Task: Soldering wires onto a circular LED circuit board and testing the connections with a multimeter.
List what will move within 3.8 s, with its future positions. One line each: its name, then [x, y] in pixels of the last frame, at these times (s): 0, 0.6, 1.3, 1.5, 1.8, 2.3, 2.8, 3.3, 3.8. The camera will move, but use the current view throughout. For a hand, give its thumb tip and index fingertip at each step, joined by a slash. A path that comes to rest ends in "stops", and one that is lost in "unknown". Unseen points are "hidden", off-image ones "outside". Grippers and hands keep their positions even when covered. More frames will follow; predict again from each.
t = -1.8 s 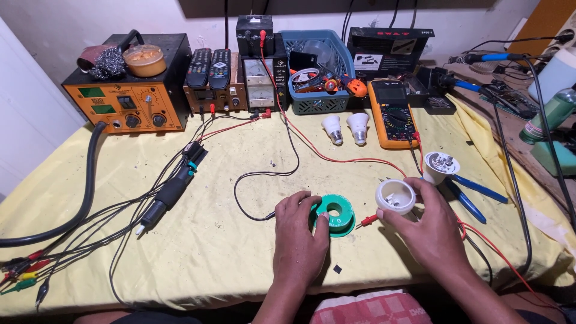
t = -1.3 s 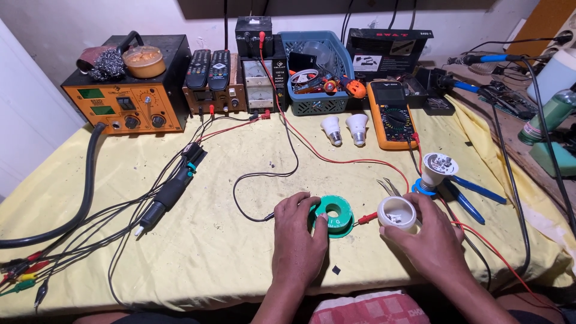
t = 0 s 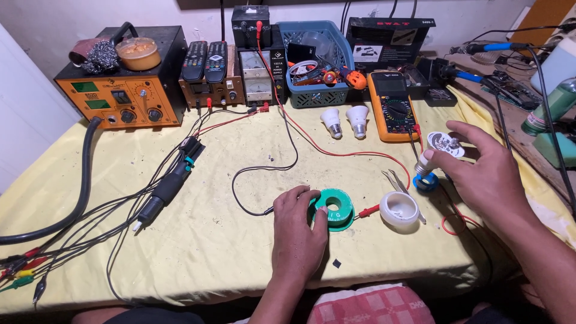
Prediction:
LED bulb with exposed circuit board: [441, 148] [410, 192] [413, 194] [414, 194] [410, 195] [410, 194] [418, 190] hidden hidden
right hand: [428, 153]/[445, 126] [398, 206]/[409, 170] [393, 209]/[403, 175] [391, 212]/[402, 175] [388, 221]/[400, 175] [387, 221]/[404, 175] [394, 217]/[414, 170] [539, 137]/[575, 90] [542, 151]/[561, 122]

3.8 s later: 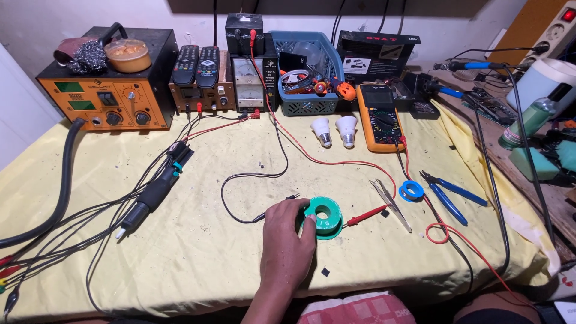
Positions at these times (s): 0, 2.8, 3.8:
left hand: [310, 217]/[310, 205] [309, 217]/[310, 205] [325, 233]/[312, 196]

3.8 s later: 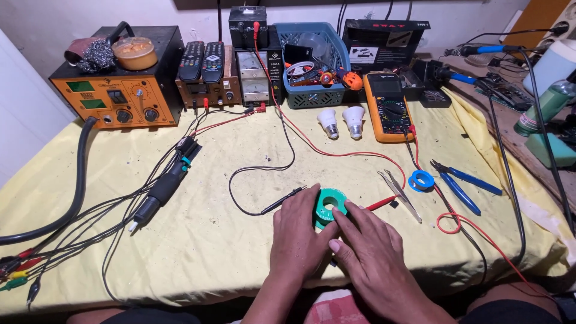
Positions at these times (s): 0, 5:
right hand: [335, 243]/[332, 208] [457, 193]/[500, 98]

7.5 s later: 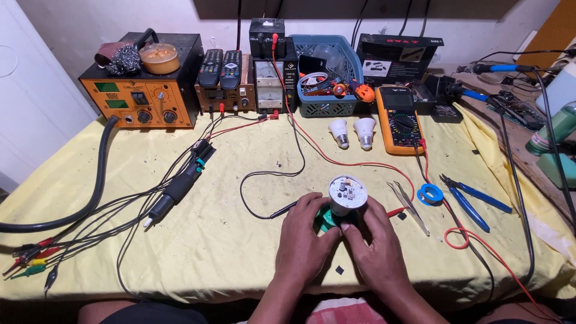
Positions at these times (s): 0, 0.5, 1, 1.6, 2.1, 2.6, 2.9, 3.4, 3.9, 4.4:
left hand: [336, 229]/[331, 202] [334, 229]/[329, 216] [333, 219]/[330, 199] [333, 216]/[334, 204] [336, 219]/[333, 199] [331, 217]/[335, 206] [336, 220]/[332, 199] [336, 219]/[332, 203] [332, 218]/[328, 201] [337, 222]/[331, 198]

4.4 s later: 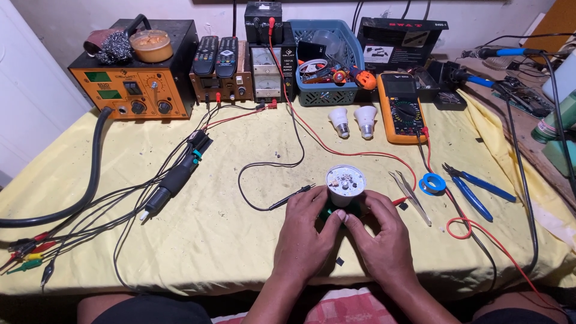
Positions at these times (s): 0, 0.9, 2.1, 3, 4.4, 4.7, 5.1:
black test probe: [287, 199] [287, 199] [287, 199] [302, 190] [292, 194] [283, 191] [279, 191]
red test probe: [398, 202] [398, 202] [398, 202] [398, 202] [398, 202] [398, 202] [381, 208]
metal tweezers: [410, 196] [410, 196] [410, 196] [410, 196] [472, 183] [464, 205] [464, 200]
left hand: [339, 212]/[333, 188] [339, 212]/[333, 189] [338, 214]/[332, 194] [306, 194]/[307, 180] [289, 185]/[292, 195] [282, 189]/[284, 183] [282, 188]/[272, 173]
right hand: [345, 214]/[352, 197] [345, 215]/[350, 198] [343, 216]/[348, 194] [392, 199]/[384, 189] [471, 194]/[469, 195] [469, 187]/[469, 184] [383, 194]/[398, 225]

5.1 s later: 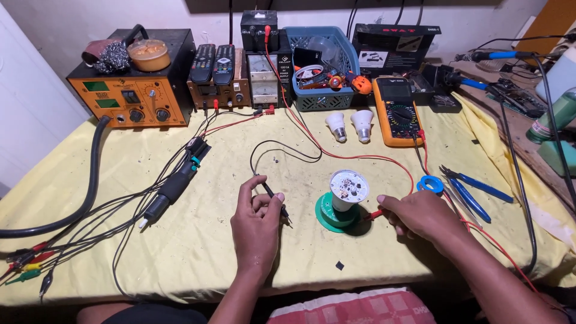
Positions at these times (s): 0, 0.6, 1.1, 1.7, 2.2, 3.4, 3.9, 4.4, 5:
black test probe: [275, 200] [267, 190] [288, 177] [284, 183] [297, 170] [320, 178] [324, 181] stops
red test probe: [377, 213] [395, 207] [414, 172] [404, 182] [399, 202] [393, 203] [394, 205] [391, 206] [394, 210]
left hand: [279, 195]/[269, 180] [270, 185]/[263, 183] [308, 176]/[298, 175] [309, 180]/[300, 179] [314, 168]/[315, 170] [340, 188]/[337, 185] [342, 190]/[341, 187] stops
right hand: [380, 199]/[395, 230] [398, 198]/[396, 212] [409, 177]/[412, 179] [389, 180]/[378, 174] [389, 192]/[378, 178] [386, 193]/[371, 194] [383, 197]/[370, 196] stops

